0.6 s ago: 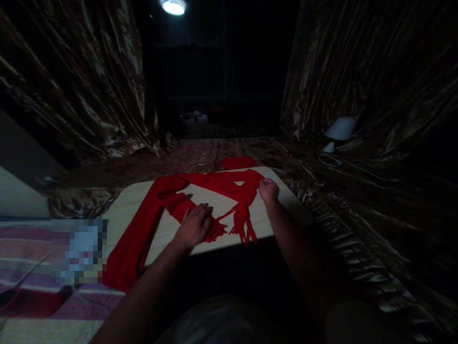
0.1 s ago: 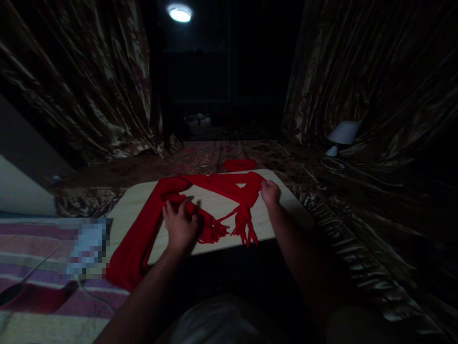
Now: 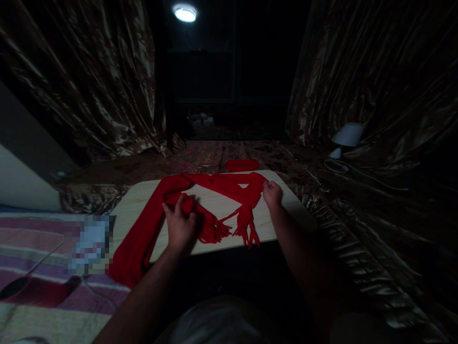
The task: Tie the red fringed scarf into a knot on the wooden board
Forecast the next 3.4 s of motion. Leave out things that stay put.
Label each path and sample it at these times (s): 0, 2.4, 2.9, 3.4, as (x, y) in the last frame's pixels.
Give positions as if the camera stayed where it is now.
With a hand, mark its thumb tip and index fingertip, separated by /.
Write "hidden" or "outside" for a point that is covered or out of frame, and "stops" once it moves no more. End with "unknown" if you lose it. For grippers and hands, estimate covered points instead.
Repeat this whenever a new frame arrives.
left hand: (193, 212)/(182, 197) (207, 179)/(204, 177) (212, 176)/(207, 175) (207, 182)/(205, 177)

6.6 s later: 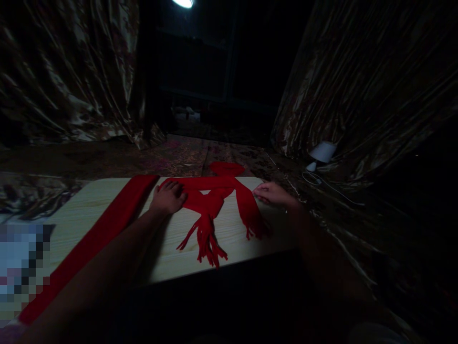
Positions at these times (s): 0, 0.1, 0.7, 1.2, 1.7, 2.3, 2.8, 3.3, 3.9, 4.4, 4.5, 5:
red fringed scarf: (214, 199) (214, 198) (213, 200) (213, 200) (211, 200) (210, 202) (210, 203) (208, 201) stops
left hand: (186, 193)/(184, 185) (186, 193)/(184, 185) (186, 196)/(182, 184) (196, 211)/(200, 201) (195, 209)/(199, 206) (202, 212)/(199, 216) (205, 212)/(201, 213) (207, 216)/(203, 215) (198, 207)/(197, 206) (192, 215)/(189, 213) (195, 214)/(195, 212) (203, 223)/(205, 223)
right hand: (254, 194)/(255, 197) (254, 191)/(255, 194) (257, 192)/(258, 195) (255, 192)/(252, 193) (223, 197)/(218, 198) (220, 200)/(219, 197) (218, 203)/(217, 200) (210, 217)/(211, 211) (211, 209)/(211, 209) (210, 214)/(208, 209) (209, 214)/(206, 204) (208, 214)/(208, 215)

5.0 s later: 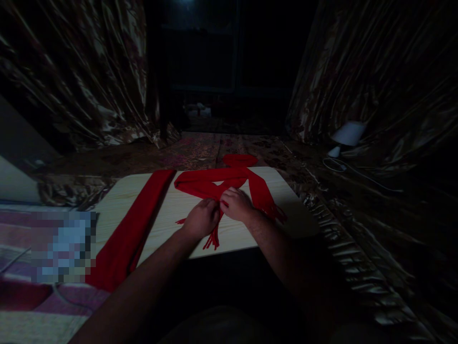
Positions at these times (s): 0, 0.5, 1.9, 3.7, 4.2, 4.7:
left hand: (217, 211)/(219, 211) (216, 210)/(213, 198) (209, 186)/(207, 183) unknown
right hand: (222, 203)/(222, 204) (216, 207)/(214, 195) (213, 187)/(217, 182) (227, 181)/(235, 181) (228, 180)/(235, 180) (231, 181)/(235, 183)

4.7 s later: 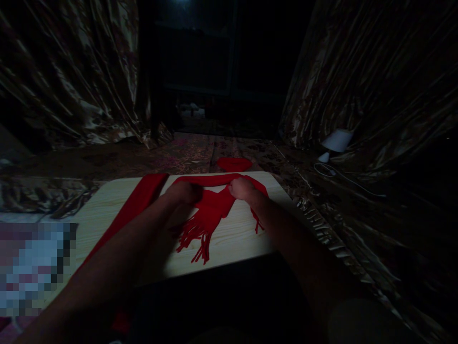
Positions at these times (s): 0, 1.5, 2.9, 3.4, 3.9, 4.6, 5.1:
red fringed scarf: (216, 200) (222, 200) (215, 201) (215, 201) (215, 201) (226, 191) (227, 193)
right hand: (227, 186)/(231, 187) (262, 196)/(262, 191) (268, 192)/(266, 188) (228, 220)/(225, 216) (230, 219)/(227, 215) (234, 215)/(229, 206) (233, 216)/(229, 207)

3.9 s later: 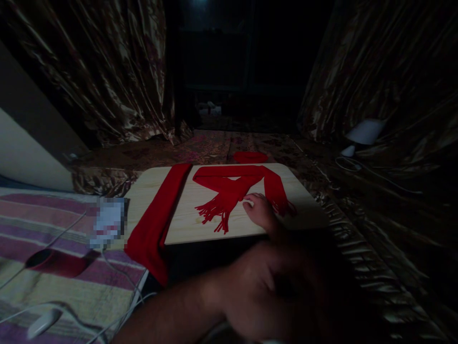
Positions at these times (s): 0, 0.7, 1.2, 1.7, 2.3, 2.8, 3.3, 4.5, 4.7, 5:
red fringed scarf: (233, 187) (243, 179) (244, 181) (239, 182) (231, 187) (231, 185) (229, 189) (231, 189) stops
left hand: (324, 309)/(322, 299) (239, 188)/(239, 181) (241, 192)/(239, 183) (233, 190)/(230, 181) (215, 185)/(208, 176) (213, 188)/(211, 179) (215, 186)/(209, 177) (217, 194)/(210, 178) unknown
right hand: (247, 202)/(244, 200) (250, 199)/(246, 192) (249, 200)/(246, 193) (234, 209)/(237, 191) (231, 204)/(235, 193) (218, 192)/(221, 182) (233, 184)/(242, 178) (248, 182)/(249, 176) (249, 182)/(250, 177) (234, 199)/(231, 199)

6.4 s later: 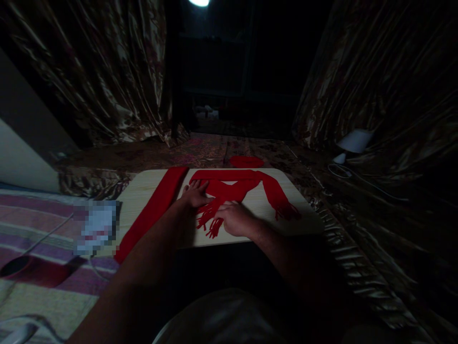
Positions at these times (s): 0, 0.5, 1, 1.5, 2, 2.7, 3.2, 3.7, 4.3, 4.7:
right hand: (223, 221)/(214, 223) (217, 225)/(206, 230) (211, 228)/(200, 232) (211, 229)/(199, 227) (211, 228)/(197, 227) (211, 215)/(203, 213) (215, 213)/(207, 211) (227, 212)/(226, 197) (255, 201)/(256, 195) (274, 200)/(272, 199)

